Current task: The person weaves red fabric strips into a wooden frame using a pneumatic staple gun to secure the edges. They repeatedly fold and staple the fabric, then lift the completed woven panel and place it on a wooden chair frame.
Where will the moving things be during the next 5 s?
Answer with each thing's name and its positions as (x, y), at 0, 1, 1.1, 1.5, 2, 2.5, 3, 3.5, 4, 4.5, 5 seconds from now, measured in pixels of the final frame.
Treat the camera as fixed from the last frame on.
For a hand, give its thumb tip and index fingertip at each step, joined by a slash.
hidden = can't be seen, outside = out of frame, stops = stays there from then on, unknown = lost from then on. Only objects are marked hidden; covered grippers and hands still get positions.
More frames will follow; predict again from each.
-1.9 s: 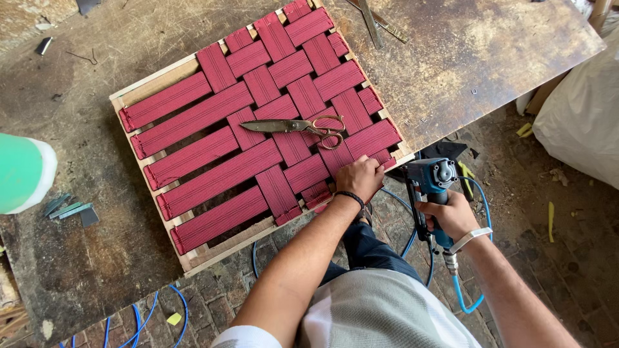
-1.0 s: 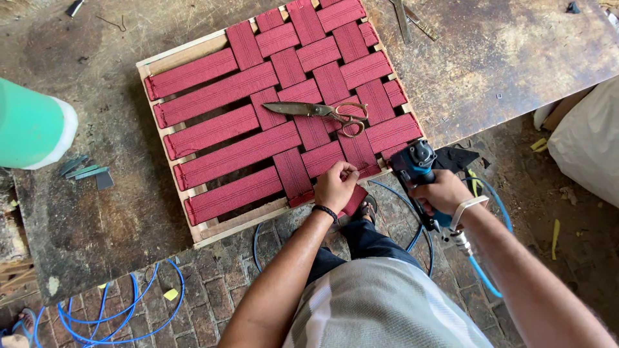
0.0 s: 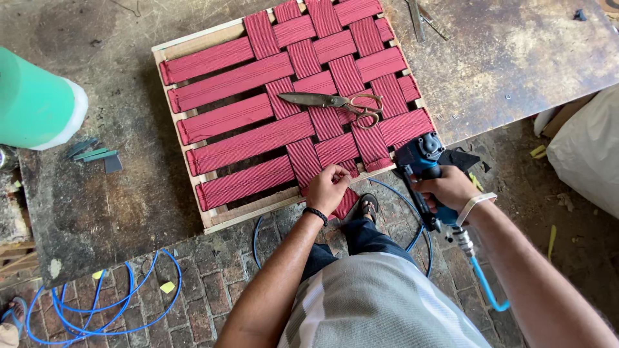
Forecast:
blue pneumatic staple gun: (427, 177) (398, 167) (402, 167) (419, 170) (458, 153) (423, 156) (386, 174) (384, 158) (413, 151) (360, 137) (363, 136)
long red webbing strip: (345, 204) (326, 220) (343, 224) (308, 208) (389, 221) (367, 228) (332, 245) (326, 231) (330, 262) (318, 244) (326, 246)
left hand: (349, 176)/(347, 174) (343, 192)/(339, 188) (360, 199)/(348, 193) (388, 185)/(370, 173) (423, 181)/(419, 172) (394, 163)/(403, 158) (356, 168)/(372, 171) (337, 176)/(351, 185) (365, 223)/(361, 223) (334, 203)/(326, 201) (338, 204)/(331, 197)
right hand: (415, 187)/(417, 188) (391, 172)/(387, 173) (397, 176)/(377, 167) (420, 179)/(398, 162) (465, 167)/(446, 152) (432, 165)/(407, 155) (390, 179)/(374, 175) (391, 165)/(363, 149) (428, 146)/(413, 139) (380, 134)/(379, 131) (376, 120)/(365, 118)

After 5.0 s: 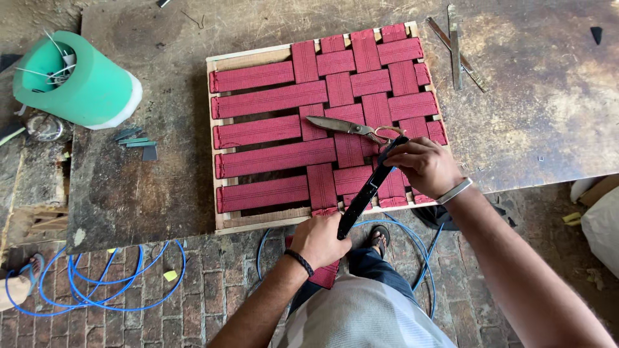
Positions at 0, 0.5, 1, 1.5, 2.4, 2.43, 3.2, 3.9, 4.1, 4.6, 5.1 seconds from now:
blue pneumatic staple gun: (380, 177) (376, 176) (375, 175) (376, 173) (376, 173) (376, 173) (404, 176) (379, 172) (377, 175) (393, 177) (357, 215)
long red webbing strip: (325, 275) (326, 274) (329, 273) (329, 271) (329, 270) (329, 270) (331, 277) (347, 249) (349, 254) (304, 222) (292, 218)
left hand: (345, 236)/(339, 228) (345, 236)/(339, 228) (348, 235)/(342, 232) (346, 236)/(339, 231) (347, 235)/(342, 228) (347, 235)/(342, 227) (366, 246)/(365, 240) (349, 191)/(362, 195) (349, 196)/(367, 204) (296, 183)/(303, 190) (291, 184)/(292, 186)
right hand: (396, 164)/(385, 160) (397, 165)/(384, 157) (399, 186)/(384, 163) (400, 165)/(388, 149) (402, 149)/(386, 138) (404, 148)/(387, 138) (432, 157)/(405, 164) (393, 156)/(375, 162) (390, 161)/(376, 169) (380, 184)/(388, 182) (345, 218)/(352, 225)

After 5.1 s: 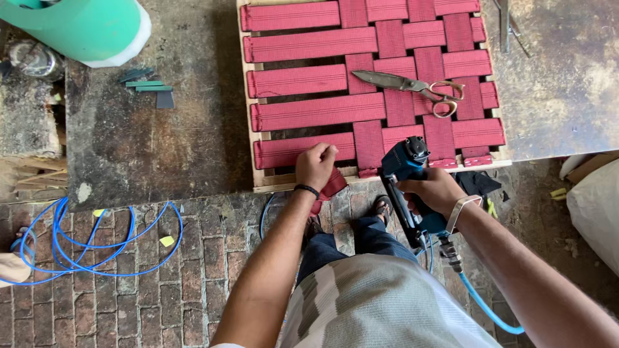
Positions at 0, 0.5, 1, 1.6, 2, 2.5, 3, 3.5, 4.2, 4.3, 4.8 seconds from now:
blue pneumatic staple gun: (413, 184) (399, 184) (389, 183) (453, 183) (436, 181) (452, 178) (497, 176) (500, 185) (515, 175) (537, 173) (541, 182)
right hand: (399, 187)/(406, 194) (388, 184)/(395, 193) (379, 186)/(387, 195) (443, 183)/(449, 192) (423, 181)/(431, 192) (439, 176)/(448, 188) (483, 177)/(486, 183) (480, 185)/(488, 193) (495, 171)/(500, 181) (518, 169)/(521, 176) (522, 179)/(525, 187)

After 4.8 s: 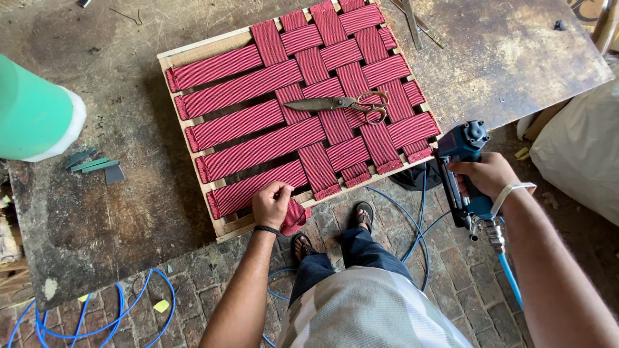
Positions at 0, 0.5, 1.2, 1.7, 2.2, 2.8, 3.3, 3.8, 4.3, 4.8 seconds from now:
blue pneumatic staple gun: (465, 169) (459, 164) (355, 101) (368, 102) stops
long red webbing strip: (293, 217) (287, 217) (267, 212) (264, 188) (338, 209) (408, 246) (413, 250) (292, 230) (285, 220) (285, 219)
left hand: (289, 185)/(291, 187) (275, 186)/(277, 187) (235, 188)/(240, 188) (225, 101)/(241, 104) (302, 181)/(301, 159) (356, 282)/(346, 254) (323, 263)/(322, 250) (266, 206)/(269, 200) (279, 202)/(283, 202) (267, 170)/(262, 180)
right hand: (452, 168)/(457, 175) (446, 162)/(454, 171) (358, 117)/(356, 102) (286, 223)/(276, 203) (353, 195)/(338, 185) (518, 200)/(500, 214) (394, 215)/(422, 190) (321, 283)/(340, 245) (293, 216)/(292, 210) (293, 208)/(288, 200)

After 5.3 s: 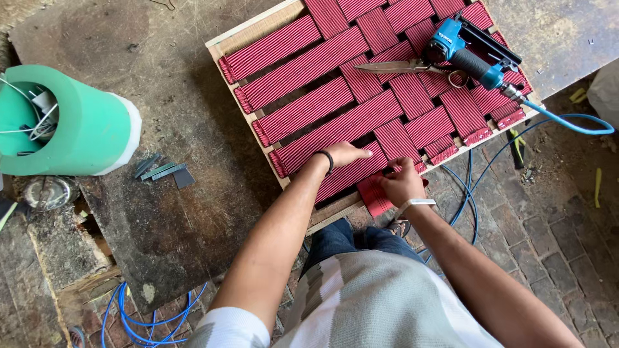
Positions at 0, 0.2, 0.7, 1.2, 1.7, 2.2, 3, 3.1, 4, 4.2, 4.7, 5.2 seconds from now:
long red webbing strip: (374, 194) (372, 192) (373, 192) (347, 125) (378, 190) (376, 187) (340, 131) (342, 136) (347, 140) (347, 141) (343, 129) (345, 128)
left hand: (373, 157)/(359, 155) (373, 159)/(362, 154) (371, 164)/(364, 158) (336, 103)/(341, 99) (322, 95)/(313, 105) (323, 108)/(315, 101) (293, 27)/(283, 19) (288, 36)/(287, 44) (284, 53)/(284, 63) (286, 53)/(287, 59) (283, 18)/(284, 23) (287, 16)/(287, 17)
right hand: (379, 178)/(393, 165) (375, 174)/(394, 158) (378, 178)/(389, 159) (352, 159)/(352, 129) (329, 138)/(339, 117) (332, 138)/(336, 112) (289, 86)/(296, 54) (288, 83)/(298, 57) (294, 73)/(299, 57) (296, 77)/(299, 60) (309, 56)/(312, 31) (299, 8)/outside

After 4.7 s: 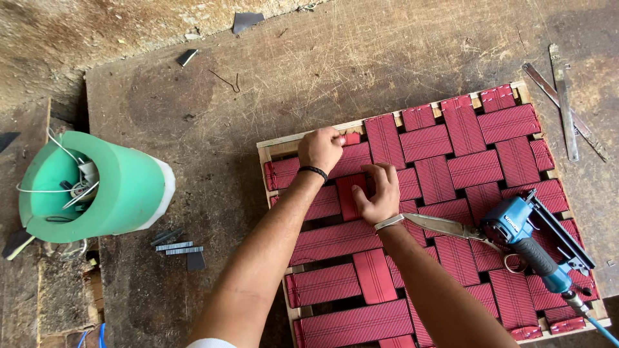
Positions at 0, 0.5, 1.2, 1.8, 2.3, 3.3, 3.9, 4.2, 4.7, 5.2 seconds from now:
blue pneumatic staple gun: (532, 242) (532, 242) (532, 242) (536, 230) (562, 208) (373, 136) (364, 138) (355, 139) (356, 140) (381, 136)
left hand: (339, 135)/(339, 139) (344, 136)/(343, 135) (346, 130)/(341, 132) (346, 126)/(342, 127) (352, 126)/(342, 130) (350, 129)/(335, 113) (347, 140)/(322, 115) (348, 135)/(320, 114) (327, 139)/(323, 120) (325, 138)/(325, 121)
right hand: (356, 187)/(366, 165) (359, 135)/(358, 126) (357, 129)/(356, 127) (518, 232)/(532, 213) (540, 218)/(559, 220) (370, 147)/(375, 152) (359, 147)/(367, 157) (351, 149)/(359, 157) (354, 153)/(364, 161) (377, 146)/(387, 155)

